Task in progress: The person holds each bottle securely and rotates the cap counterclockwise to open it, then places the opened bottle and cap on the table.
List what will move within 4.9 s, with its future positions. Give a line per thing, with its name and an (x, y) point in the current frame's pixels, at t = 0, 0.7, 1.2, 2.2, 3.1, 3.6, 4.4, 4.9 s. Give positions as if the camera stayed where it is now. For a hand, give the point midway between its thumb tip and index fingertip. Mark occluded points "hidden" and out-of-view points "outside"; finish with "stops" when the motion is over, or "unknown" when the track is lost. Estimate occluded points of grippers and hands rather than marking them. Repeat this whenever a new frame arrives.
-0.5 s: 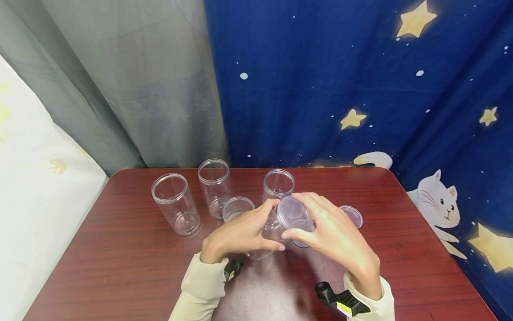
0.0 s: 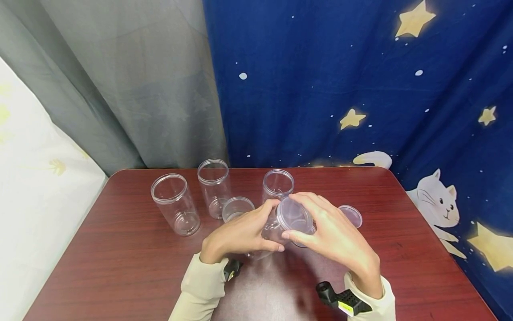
clear plastic screw lid: (295, 215) (294, 215) (292, 213) (290, 212) (295, 212) (311, 207) (324, 203) (328, 208)
left hand: (278, 225) (277, 226) (277, 224) (275, 224) (277, 227) (274, 227) (270, 228) (267, 226)
right hand: (282, 218) (283, 217) (284, 217) (281, 215) (285, 215) (302, 207) (315, 202) (318, 208)

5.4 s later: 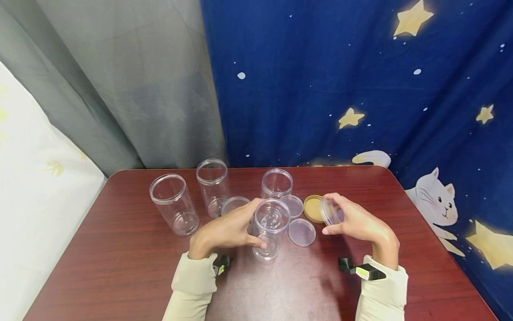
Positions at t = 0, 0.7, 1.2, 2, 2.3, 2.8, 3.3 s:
clear plastic screw lid: (332, 212) (334, 221) (330, 228) (334, 232) (334, 235) stops
right hand: (319, 216) (321, 227) (322, 232) (329, 235) (331, 237) (332, 235) (334, 234)

